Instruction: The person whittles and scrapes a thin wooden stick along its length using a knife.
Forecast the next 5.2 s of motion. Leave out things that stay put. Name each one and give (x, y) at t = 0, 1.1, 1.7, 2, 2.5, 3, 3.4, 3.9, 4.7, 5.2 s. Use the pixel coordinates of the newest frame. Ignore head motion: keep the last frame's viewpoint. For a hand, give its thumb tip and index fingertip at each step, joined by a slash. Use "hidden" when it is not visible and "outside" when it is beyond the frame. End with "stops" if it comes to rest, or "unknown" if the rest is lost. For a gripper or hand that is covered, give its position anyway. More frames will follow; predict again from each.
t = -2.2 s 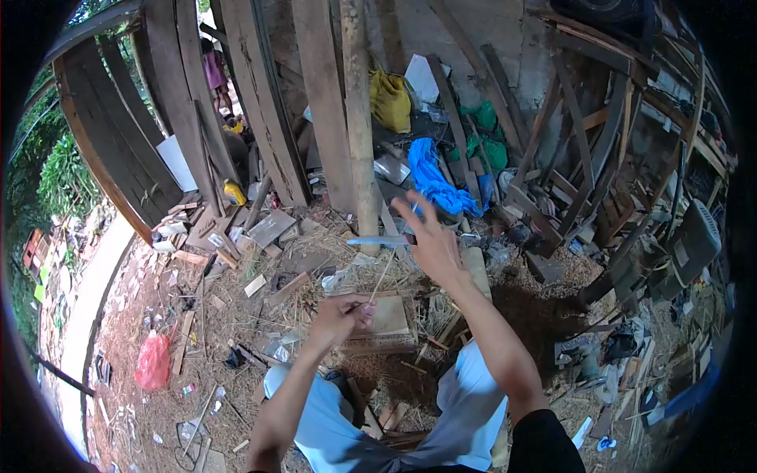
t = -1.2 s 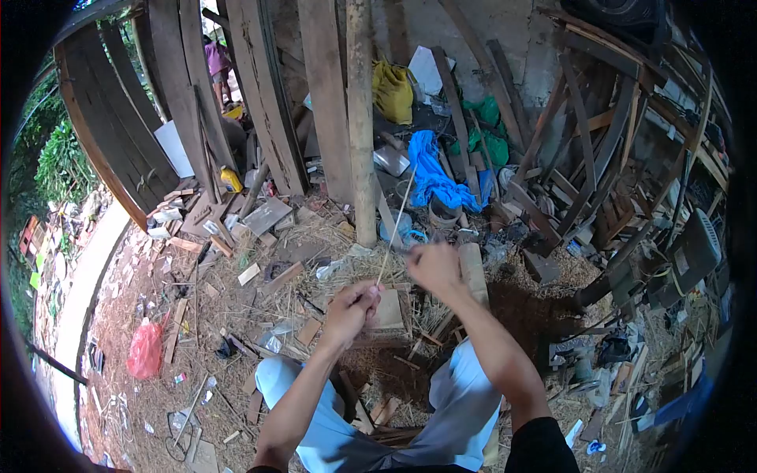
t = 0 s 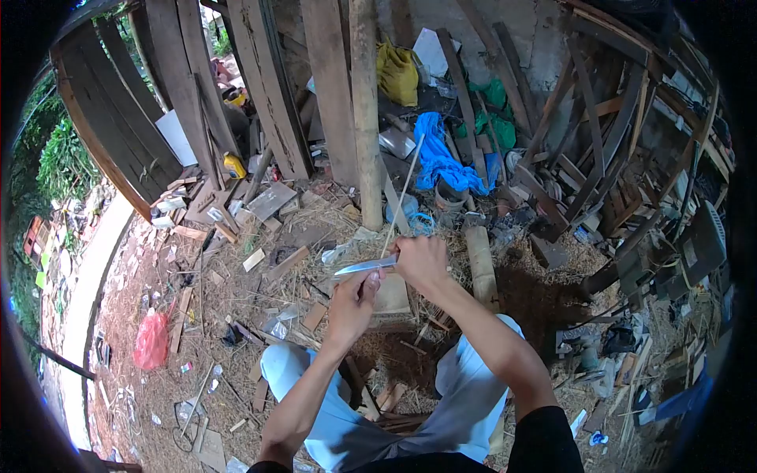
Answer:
thin wooden stick: (400, 206) (395, 228) (402, 236) (400, 232) (399, 240) (352, 250) (328, 242) (368, 269) (385, 277) (373, 283)
knife with dark handle: (386, 263) (422, 227) (424, 209) (421, 219) (422, 224) (427, 214) (412, 223) (437, 219) (410, 241) (437, 230)
left hand: (375, 276)/(378, 279) (373, 288)/(380, 295) (377, 293)/(385, 302) (379, 294)/(385, 302) (375, 303)/(380, 311) (366, 273)/(373, 278) (376, 253)/(384, 252) (367, 273)/(373, 272) (391, 268)/(398, 259) (376, 273)/(385, 260)
right hand: (391, 256)/(395, 253) (421, 227)/(433, 230) (423, 224)/(427, 227) (422, 222)/(429, 224) (419, 235)/(424, 235) (415, 226)/(421, 239) (390, 244)/(390, 249) (414, 237)/(415, 243) (419, 237)/(423, 236) (437, 233)/(445, 238)

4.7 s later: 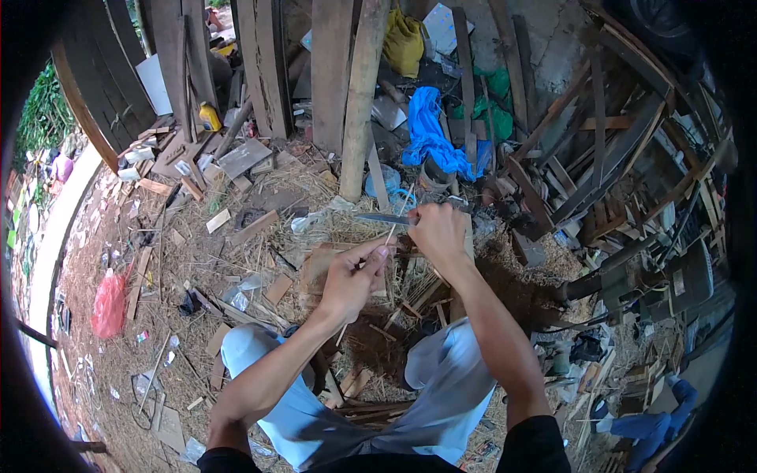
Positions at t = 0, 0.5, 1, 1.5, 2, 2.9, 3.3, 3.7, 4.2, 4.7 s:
thin wooden stick: (376, 260) (361, 266) (370, 271) (379, 276) (367, 279) (366, 270) (379, 277) (369, 269) (371, 269) (357, 261)
knife with dark handle: (403, 220) (432, 211) (398, 221) (455, 197) (418, 207) (423, 206) (450, 196) (409, 213) (382, 242) (417, 216)
left hand: (385, 250)/(393, 241) (367, 255)/(377, 240) (376, 261)/(383, 240) (385, 276)/(396, 253) (377, 272)/(386, 247) (372, 258)/(385, 239) (383, 273)/(391, 249) (378, 264)/(387, 241) (372, 262)/(379, 247) (364, 259)/(369, 249)
right hand: (415, 218)/(418, 217) (432, 215)/(438, 222) (405, 222)/(408, 224) (450, 205)/(456, 211) (423, 211)/(429, 214) (430, 216)/(433, 220) (447, 201)/(452, 206) (418, 214)/(425, 214) (394, 237)/(405, 239) (420, 223)/(428, 224)

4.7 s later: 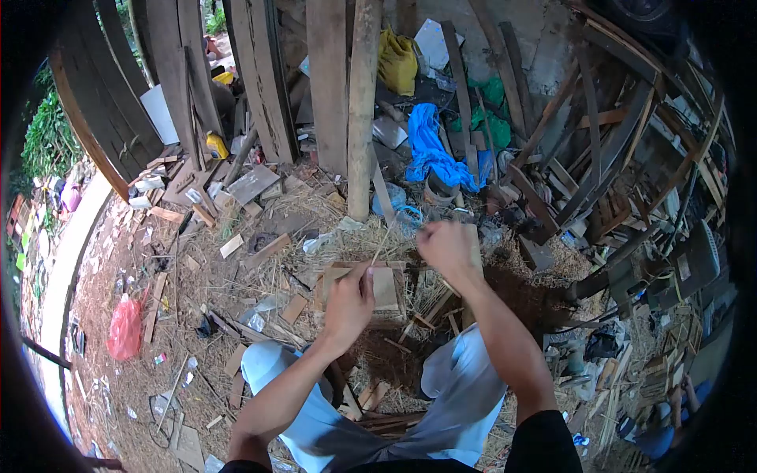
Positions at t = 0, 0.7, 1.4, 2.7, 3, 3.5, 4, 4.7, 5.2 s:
thin wooden stick: (365, 276) (366, 268) (388, 238) (417, 245) (401, 237) (402, 238) (391, 235) (392, 247) (391, 248)
knife with dark handle: (420, 231) (443, 207) (385, 262) (442, 210) (459, 192) (454, 203) (383, 262) (398, 242) (390, 253)
left hand: (372, 273)/(376, 264) (370, 268)/(374, 264) (373, 273)/(381, 265) (385, 291)/(395, 274) (376, 288)/(387, 271) (379, 283)/(385, 261) (373, 274)/(381, 256) (381, 278)/(388, 257) (380, 278)/(386, 253)
right hand: (424, 236)/(431, 237) (427, 214)/(427, 223) (392, 249)/(398, 256) (444, 213)/(452, 222) (433, 198)/(421, 210) (422, 208)/(412, 220) (395, 250)/(399, 248) (412, 232)/(415, 234) (406, 244)/(410, 246)

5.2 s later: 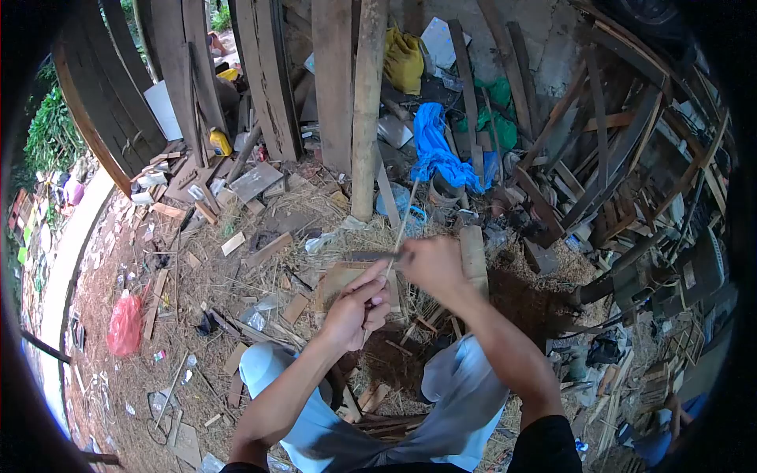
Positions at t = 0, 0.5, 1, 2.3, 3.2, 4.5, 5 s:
thin wooden stick: (395, 251) (403, 251) (409, 262) (395, 252) stops
knife with dark handle: (394, 255) (410, 239) (450, 206) (399, 249) (378, 273) (460, 213) (418, 231)
left hand: (382, 282)/(389, 256) (389, 288)/(396, 264) (384, 291)/(392, 265) (381, 292)/(386, 264) (379, 282)/(384, 274) (379, 289)/(384, 283) (382, 289)/(391, 287)
right hand: (410, 247)/(414, 248) (422, 242)/(425, 241) (444, 216)/(455, 223) (418, 238)/(421, 241) (396, 263)/(403, 263) (459, 217)/(466, 222) (426, 231)/(433, 232)

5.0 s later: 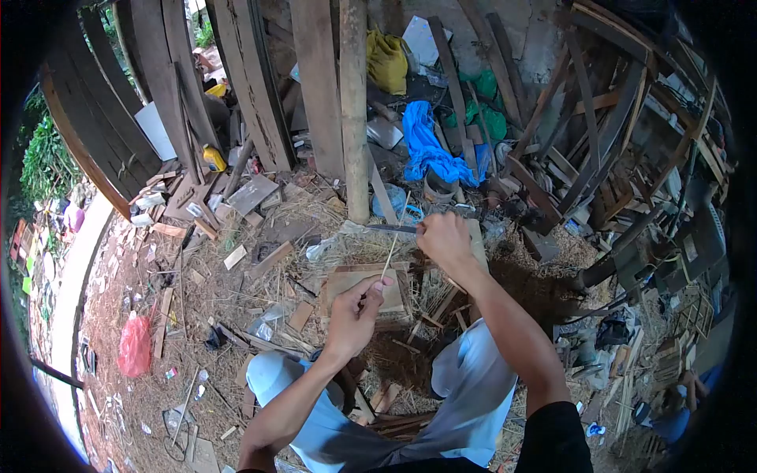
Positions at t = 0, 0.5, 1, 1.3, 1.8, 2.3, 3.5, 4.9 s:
thin wooden stick: (390, 253) (383, 255) (385, 265) (385, 265) (366, 306) (366, 315) (371, 329) (377, 264)
knife with dark handle: (412, 229) (426, 224) (438, 215) (445, 206) (430, 214) (384, 273) (448, 199) (424, 203)
left hand: (379, 288)/(388, 286) (374, 287)/(386, 286) (377, 289)/(386, 290) (373, 291)/(381, 289) (376, 284)/(381, 270) (376, 289)/(383, 269) (391, 300)/(398, 272) (357, 282)/(359, 278)
right hand: (420, 228)/(427, 229) (430, 231)/(435, 233) (452, 219)/(456, 221) (435, 212)/(436, 218) (397, 230)/(392, 246) (393, 260)/(400, 260) (435, 207)/(442, 217) (421, 223)/(419, 234)

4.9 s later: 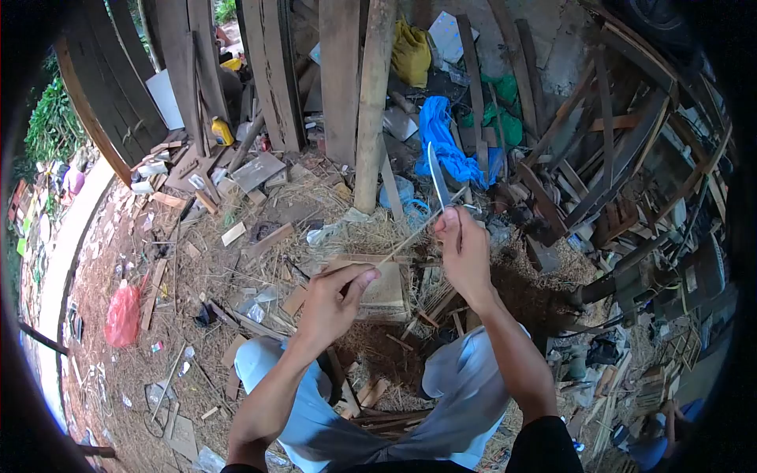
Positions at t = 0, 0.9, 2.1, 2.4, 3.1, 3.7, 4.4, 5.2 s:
thin wooden stick: (390, 257) (403, 236) (403, 221) (413, 225) (414, 214) (410, 225) (417, 223) (419, 215)
knife with dark handle: (445, 199) (400, 219) (386, 228) (429, 207) (385, 239) (417, 217) (423, 211) (384, 231)
left hand: (368, 273)/(369, 269) (369, 268)/(368, 267) (368, 263)/(367, 259) (370, 265)/(373, 258) (368, 262)/(367, 256) (363, 262)/(365, 257) (363, 263)/(366, 262) (365, 260)/(368, 254)
right hand: (440, 219)/(436, 230) (412, 242)/(412, 244) (401, 250)/(404, 255) (431, 228)/(431, 237) (393, 259)/(399, 261) (425, 234)/(425, 241) (425, 237)/(426, 238) (404, 251)/(404, 252)

